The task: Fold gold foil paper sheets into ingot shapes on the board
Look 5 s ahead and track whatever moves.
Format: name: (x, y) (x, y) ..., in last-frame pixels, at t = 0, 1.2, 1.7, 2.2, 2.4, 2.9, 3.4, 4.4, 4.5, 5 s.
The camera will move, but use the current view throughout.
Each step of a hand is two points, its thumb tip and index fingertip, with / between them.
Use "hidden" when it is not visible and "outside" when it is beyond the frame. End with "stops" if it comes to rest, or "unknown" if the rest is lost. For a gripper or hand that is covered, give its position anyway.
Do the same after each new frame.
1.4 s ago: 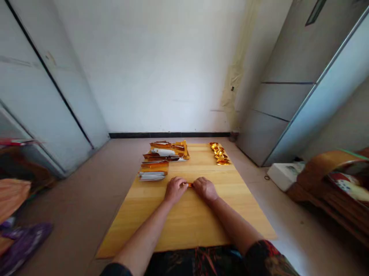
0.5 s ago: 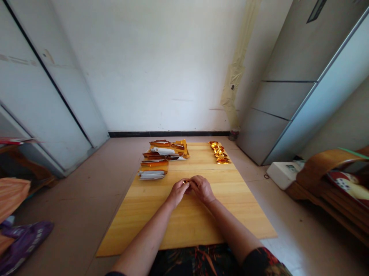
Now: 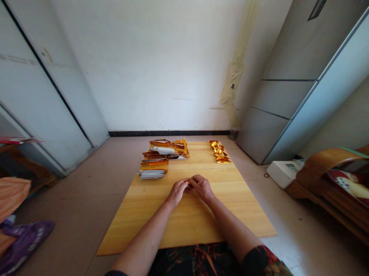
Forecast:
left hand: (189, 182)/(192, 181) (189, 184)/(189, 190) (189, 183)/(189, 189) (192, 185)/(190, 190) (191, 186)/(191, 190) (191, 185)/(190, 189) (191, 184)/(191, 188) (195, 186)/(193, 188) (195, 186)/(193, 189) (192, 181)/(190, 186)
right hand: (191, 180)/(190, 184) (194, 179)/(193, 184) (193, 183)/(193, 184) (197, 185)/(197, 188) stops

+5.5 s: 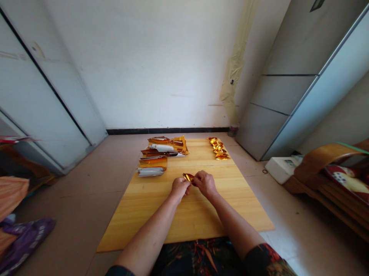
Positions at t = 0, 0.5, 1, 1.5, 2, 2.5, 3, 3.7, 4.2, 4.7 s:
folded gold foil ingot: (189, 178) (190, 176) (188, 177) (190, 175) (193, 175) (220, 166) (225, 162) (223, 159) stops
left hand: (191, 183)/(190, 185) (192, 180)/(190, 185) (189, 177)/(189, 183) (188, 175)/(189, 179) (191, 176)/(192, 181) stops
right hand: (196, 178)/(195, 181) (197, 177)/(196, 181) (194, 178)/(194, 181) (197, 180)/(199, 175) (202, 176)/(201, 177) (227, 164)/(226, 166) (233, 161)/(232, 163) (230, 158)/(230, 161) (224, 164)/(224, 165) (220, 163)/(222, 162)

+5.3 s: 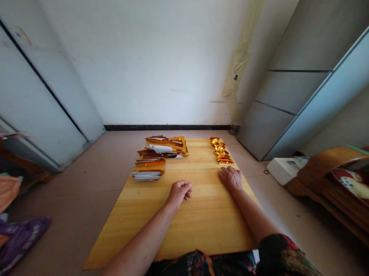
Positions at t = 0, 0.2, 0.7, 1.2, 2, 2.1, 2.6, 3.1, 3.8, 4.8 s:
gold foil sheet with white back: (150, 166) (150, 166) (150, 166) (150, 165) (150, 165) (150, 164) (150, 161) (178, 165) (191, 184) (189, 194)
left hand: (192, 185)/(191, 187) (183, 185)/(185, 186) (160, 173)/(161, 171) (159, 170)/(158, 174) (155, 168)/(157, 173) (156, 167)/(157, 170) (150, 162)/(154, 161) (179, 180)/(185, 180) (193, 203)/(198, 202) (181, 207)/(190, 198)
right hand: (221, 171)/(221, 172) (209, 177)/(210, 180) (191, 183)/(191, 185) (191, 183)/(193, 186) (191, 183)/(193, 186) (191, 183)/(193, 186) (192, 182)/(193, 186) (195, 179)/(192, 175) (197, 176)/(195, 174) (194, 209)/(189, 202)

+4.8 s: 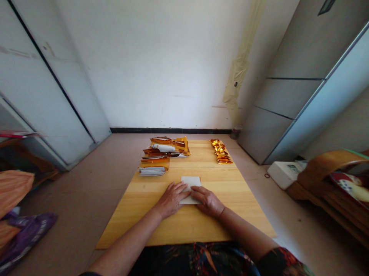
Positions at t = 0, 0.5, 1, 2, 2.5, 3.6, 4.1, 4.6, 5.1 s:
gold foil sheet with white back: (190, 189) (192, 179) (191, 182) (189, 180) stops
left hand: (183, 202)/(191, 193) (188, 181)/(188, 174) (186, 182)/(187, 181) (183, 181)/(185, 181) (182, 182)/(184, 181) (183, 184)/(184, 178) (180, 184)/(184, 178) stops
right hand: (195, 202)/(190, 196) (199, 177)/(201, 170) (198, 179)/(197, 177) (196, 175)/(195, 177) (195, 176)/(195, 177) (192, 182)/(189, 183) (184, 185)/(189, 182) (190, 188)/(191, 183) (204, 188)/(202, 184)

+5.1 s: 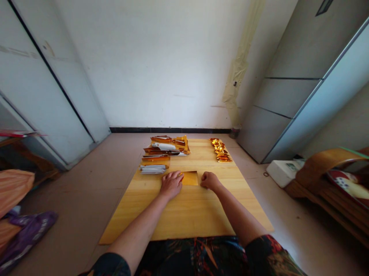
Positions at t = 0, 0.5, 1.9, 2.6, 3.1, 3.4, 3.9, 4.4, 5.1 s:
left hand: (180, 182)/(185, 176) (180, 183)/(185, 176) (184, 173)/(183, 174) (182, 188)/(189, 184) (185, 176)/(186, 176) (186, 176)/(185, 175) (185, 175)/(185, 175) (185, 176)/(185, 174) (187, 178)/(189, 180)
right hand: (204, 186)/(202, 182) (195, 183)/(193, 174) (193, 180)/(193, 168) (196, 183)/(195, 186) (199, 175)/(197, 173) stops

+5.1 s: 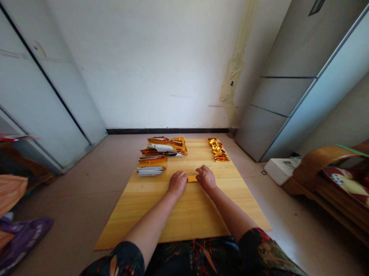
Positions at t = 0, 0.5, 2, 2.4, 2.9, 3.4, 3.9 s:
right hand: (198, 174)/(196, 173) (193, 178)/(190, 179) (199, 184)/(198, 181) (203, 179)/(202, 177) (192, 181)/(190, 179) (192, 181)/(190, 179) (190, 177)/(190, 176)

